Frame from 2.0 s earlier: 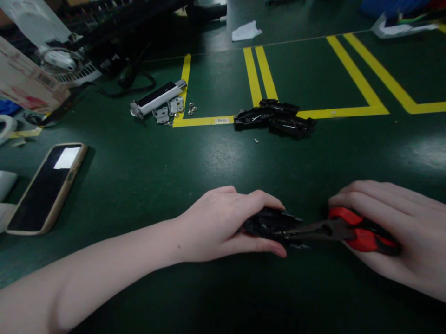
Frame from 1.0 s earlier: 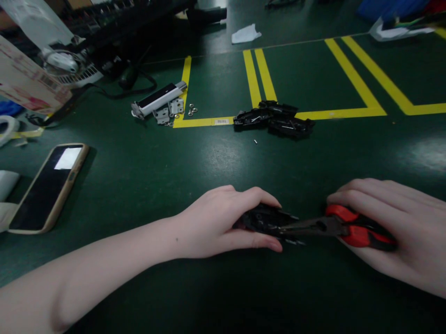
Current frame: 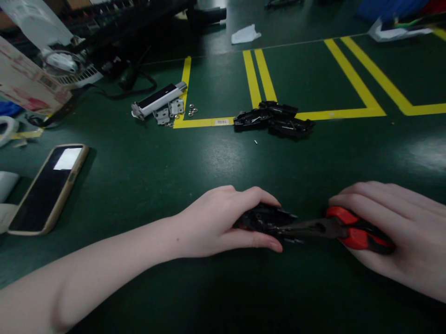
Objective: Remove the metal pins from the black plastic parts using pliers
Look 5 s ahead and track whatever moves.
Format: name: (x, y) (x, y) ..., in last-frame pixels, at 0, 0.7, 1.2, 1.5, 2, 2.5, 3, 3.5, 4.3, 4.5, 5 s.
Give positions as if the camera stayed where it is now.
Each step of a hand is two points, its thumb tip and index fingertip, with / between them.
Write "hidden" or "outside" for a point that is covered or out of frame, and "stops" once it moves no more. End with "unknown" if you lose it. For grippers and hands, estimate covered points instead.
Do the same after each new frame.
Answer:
red and black needle-nose pliers: (341, 228) (339, 227) (342, 227) (338, 224) (341, 218) (347, 219) (341, 218) (344, 228) (333, 233) (330, 229) (329, 230)
black plastic part with metal pins: (266, 223) (264, 220) (266, 219) (263, 215) (270, 210) (260, 195) (254, 198) (264, 228) (273, 235) (270, 231) (275, 233)
left hand: (291, 252)/(282, 214) (283, 250)/(283, 209) (288, 250)/(285, 208) (286, 256)/(284, 208) (286, 233)/(293, 216) (269, 223)/(280, 162) (266, 246)/(260, 149) (278, 282)/(279, 194) (295, 296)/(283, 201) (290, 284)/(284, 197) (291, 302)/(289, 200)
right hand: (342, 228)/(323, 206) (341, 228)/(323, 205) (336, 229)/(322, 207) (333, 223)/(323, 207) (332, 219)/(322, 199) (337, 218)/(325, 197) (341, 224)/(328, 195) (335, 229)/(325, 202) (327, 232)/(319, 216) (324, 228)/(318, 212) (321, 228)/(316, 213)

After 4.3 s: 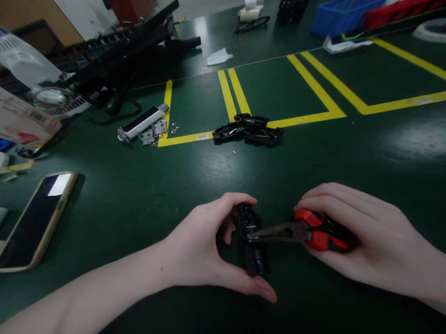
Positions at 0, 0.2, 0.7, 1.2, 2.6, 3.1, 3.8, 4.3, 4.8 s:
red and black needle-nose pliers: (307, 231) (305, 228) (305, 228) (315, 200) (299, 217) (286, 223) (266, 206) stops
black plastic part with metal pins: (252, 240) (249, 236) (252, 238) (250, 227) (241, 227) (236, 220) (232, 219) (234, 219) (237, 222)
left hand: (273, 298)/(260, 206) (270, 287)/(259, 202) (270, 305)/(261, 204) (272, 276)/(257, 193) (260, 261)/(245, 199) (256, 254)/(233, 191) (257, 254)/(230, 198) (258, 255)/(229, 197) (264, 262)/(227, 202)
right hand: (303, 231)/(294, 216) (301, 227)/(294, 213) (298, 228)/(292, 214) (295, 215)/(289, 188) (287, 218)/(284, 211) (271, 234)/(269, 209) (258, 216)/(250, 199) (260, 215)/(253, 200) (258, 220)/(260, 204)

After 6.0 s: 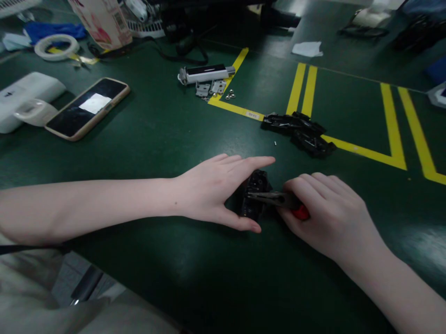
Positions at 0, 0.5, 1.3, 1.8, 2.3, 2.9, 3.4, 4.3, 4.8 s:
red and black needle-nose pliers: (289, 201) (290, 203) (294, 205) (292, 210) (288, 214) (286, 211) (287, 211) stops
black plastic part with metal pins: (254, 195) (253, 201) (257, 195) (256, 202) (252, 208) (249, 204) (249, 204) (248, 207) (248, 209)
left hand: (262, 235)/(275, 160) (264, 239)/(263, 186) (263, 234)/(277, 173) (264, 242)/(266, 187) (267, 253)/(266, 188) (261, 242)/(264, 189) (259, 242)/(263, 188) (261, 250)/(261, 192) (265, 256)/(258, 195)
right hand: (283, 197)/(284, 198) (283, 197)/(283, 200) (286, 205)/(290, 209) (285, 206)/(288, 212) (284, 205)/(282, 208) (283, 205)/(281, 211) (281, 209)/(284, 214) (282, 206)/(283, 207) (282, 203)/(284, 208)

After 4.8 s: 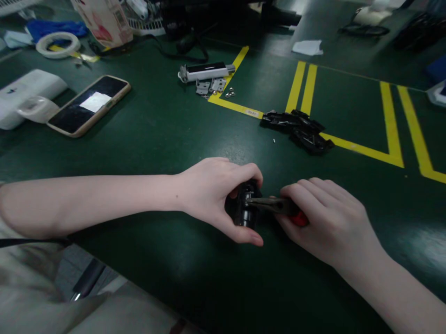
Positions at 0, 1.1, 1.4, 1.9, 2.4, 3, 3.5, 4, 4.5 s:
red and black needle-nose pliers: (288, 208) (286, 209) (286, 208) (388, 188) (374, 197) (348, 197) (384, 182) (374, 151) (318, 179)
black plastic part with metal pins: (246, 204) (245, 208) (246, 208) (245, 204) (247, 197) (248, 193) (243, 185) (244, 179) (245, 159)
left hand: (262, 248)/(256, 190) (260, 250)/(255, 195) (261, 249)/(255, 195) (260, 244)/(261, 190) (261, 234)/(266, 179) (260, 226)/(271, 168) (251, 206)/(264, 167) (254, 201)/(266, 162) (262, 181)/(257, 140)
right hand: (280, 199)/(282, 203) (281, 202)/(283, 208) (278, 203)/(280, 205) (329, 182)/(337, 185) (327, 198)/(342, 177) (335, 214)/(357, 179) (382, 198)/(412, 161) (423, 161)/(318, 169) (310, 209)/(342, 164)

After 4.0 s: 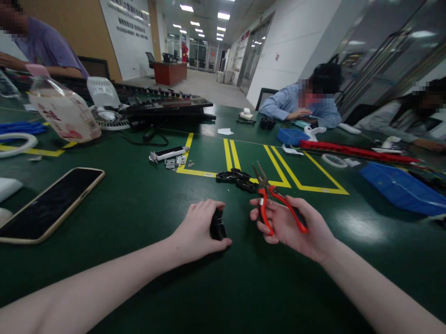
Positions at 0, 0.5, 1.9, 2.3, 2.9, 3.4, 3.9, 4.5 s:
red and black needle-nose pliers: (268, 192) (256, 210) (271, 247) (263, 245) (262, 245) (263, 244) (262, 243) (262, 241)
black plastic part with metal pins: (217, 225) (215, 211) (223, 245) (226, 246) (225, 239) (229, 236) (228, 234) (227, 233)
left hand: (230, 240)/(227, 207) (230, 223)/(218, 195) (243, 269)/(232, 216) (244, 277)/(235, 222) (241, 271)/(235, 214) (239, 269)/(237, 206) (237, 266)/(237, 209) (240, 261)/(233, 211)
right hand: (281, 194)/(253, 205) (260, 231)/(262, 198) (267, 242)/(265, 224) (264, 243)/(258, 226) stops

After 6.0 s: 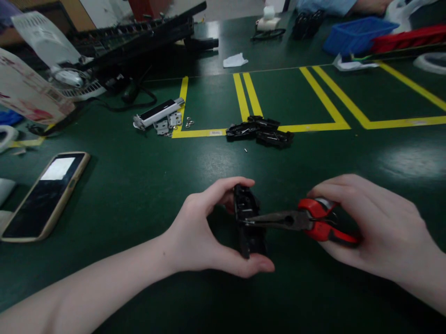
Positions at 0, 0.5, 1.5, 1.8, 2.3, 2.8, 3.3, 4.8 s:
red and black needle-nose pliers: (311, 219) (305, 216) (294, 206) (291, 203) (292, 202) (295, 199) (306, 198) (301, 210)
black plastic part with metal pins: (249, 221) (246, 212) (249, 210) (246, 205) (245, 205) (244, 204) (239, 198) (238, 200)
left hand: (268, 267)/(257, 184) (265, 248)/(252, 176) (265, 247)/(255, 180) (262, 242)/(253, 179) (265, 239)/(252, 179) (259, 242)/(251, 174) (257, 234)/(244, 167) (256, 233)/(244, 172)
right hand: (313, 217)/(304, 200) (302, 220)/(296, 203) (286, 216)/(283, 188) (286, 218)/(280, 177) (317, 227)/(295, 175) (312, 219)/(303, 184) (314, 212)/(309, 180) (311, 225)/(300, 193)

